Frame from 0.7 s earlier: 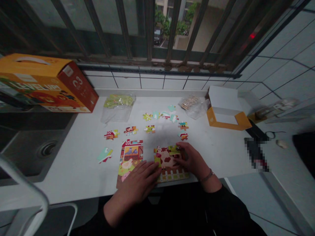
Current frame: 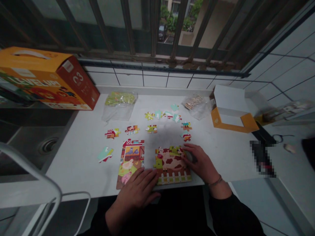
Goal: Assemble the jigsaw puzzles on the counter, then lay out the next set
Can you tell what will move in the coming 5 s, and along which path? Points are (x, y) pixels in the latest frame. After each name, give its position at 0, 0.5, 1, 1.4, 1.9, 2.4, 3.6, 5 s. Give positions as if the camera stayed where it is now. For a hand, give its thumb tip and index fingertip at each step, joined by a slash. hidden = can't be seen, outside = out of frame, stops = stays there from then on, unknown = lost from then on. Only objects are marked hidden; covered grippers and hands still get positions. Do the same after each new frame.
yellow-green puzzle piece: (174, 150) (174, 149) (175, 148) (175, 148) (184, 144) hidden hidden (197, 143)
green puzzle piece with dark and white markings: (152, 128) (152, 128) (152, 128) (152, 128) (152, 128) (152, 128) (177, 144) (179, 142)
right hand: (184, 157)/(182, 149) (180, 156)/(179, 150) (189, 152)/(186, 147) (182, 153)/(174, 144) (184, 145)/(182, 141) (190, 138)/(189, 135) (182, 148)/(178, 147) (199, 148)/(198, 140)

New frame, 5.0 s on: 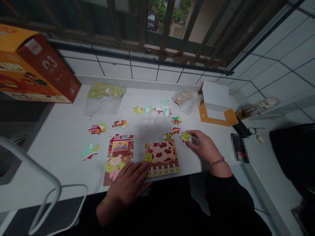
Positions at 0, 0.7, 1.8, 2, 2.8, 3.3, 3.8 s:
yellow-green puzzle piece: (186, 136) (159, 137) stops
red and orange puzzle piece: (176, 130) hidden hidden hidden (182, 134) (183, 136) (183, 138)
right hand: (187, 141)/(187, 133) (164, 140)/(160, 141) (164, 140)/(163, 138) (163, 139)/(161, 138) (184, 138)/(183, 138) (177, 123)/(174, 117) (178, 126)/(180, 121)

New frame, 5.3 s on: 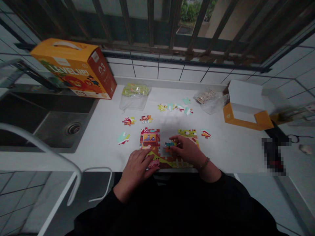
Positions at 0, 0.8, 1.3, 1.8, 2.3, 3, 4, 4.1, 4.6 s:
teal and orange puzzle piece: (170, 144) (164, 149) stops
mint puzzle piece with red and white edge: (124, 138) (124, 138) (123, 138) (130, 136) (161, 137) (164, 131) (154, 125) stops
left hand: (156, 166)/(154, 157) (157, 167)/(154, 159) (125, 141)/(119, 137) (127, 140)/(125, 137) (154, 144)/(155, 136) (156, 149)/(158, 146) stops
right hand: (171, 148)/(169, 140) (165, 153)/(165, 147) (165, 153)/(165, 149) (166, 152)/(166, 147) (165, 139)/(165, 133) (167, 131)/(168, 128) (157, 126)/(158, 123) stops

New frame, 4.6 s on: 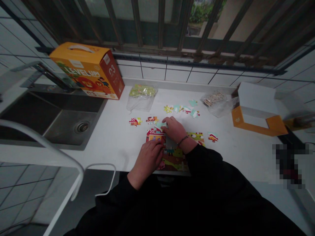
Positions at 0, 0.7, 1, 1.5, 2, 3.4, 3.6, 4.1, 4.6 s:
mint puzzle piece with red and white edge: (160, 125) (161, 126) (160, 126) (166, 130) (166, 129) (163, 126) (161, 126) (176, 126) (216, 155)
left hand: (162, 151)/(164, 147) (161, 151)/(163, 148) (161, 151)/(164, 144) (162, 151)/(165, 141) (162, 151)/(165, 141) (162, 151)/(164, 141) (162, 150)/(164, 142) (162, 152)/(165, 141) (161, 153)/(163, 145)
right hand: (163, 127)/(163, 123) (164, 126)/(163, 123) (164, 125)/(161, 123) (169, 128)/(167, 126) (170, 129)/(169, 126) (167, 124)/(165, 123) (164, 124)/(162, 123) (179, 124)/(178, 123) (220, 153)/(218, 152)

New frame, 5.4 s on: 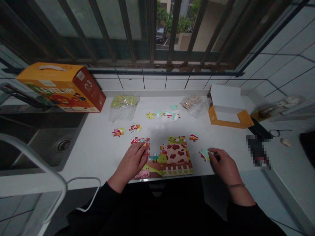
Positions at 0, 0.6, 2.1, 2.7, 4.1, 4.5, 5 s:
red and orange puzzle piece: (193, 138) (193, 138) (142, 131) (144, 136) stops
mint puzzle piece with red and white edge: (205, 154) (202, 148) hidden hidden (204, 148) (201, 145) (179, 132)
left hand: (147, 155)/(149, 148) (148, 172)/(150, 161) stops
right hand: (210, 154)/(209, 152) (206, 146)/(205, 144) (141, 130)/(142, 131) (145, 139)/(141, 132) (205, 153)/(202, 143) (202, 149)/(200, 142) (179, 133)/(178, 129)

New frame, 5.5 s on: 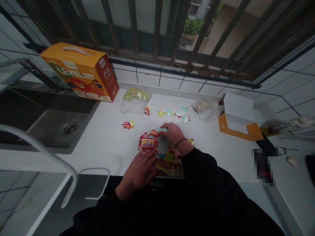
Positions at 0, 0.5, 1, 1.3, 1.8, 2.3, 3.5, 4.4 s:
mint and white puzzle piece: (186, 119) (186, 119) (186, 119) (186, 119) (187, 120) (190, 133) hidden hidden
red and white striped puzzle piece: (179, 116) (179, 116) (179, 116) (179, 116) (179, 116) (179, 116) (179, 115) (164, 131)
right hand: (160, 132)/(161, 128) (161, 132)/(162, 128) (162, 133)/(162, 130) (163, 132)/(161, 131) (186, 124)/(187, 117) (188, 135)/(190, 136) (178, 118)/(179, 114) (164, 134)/(163, 129)

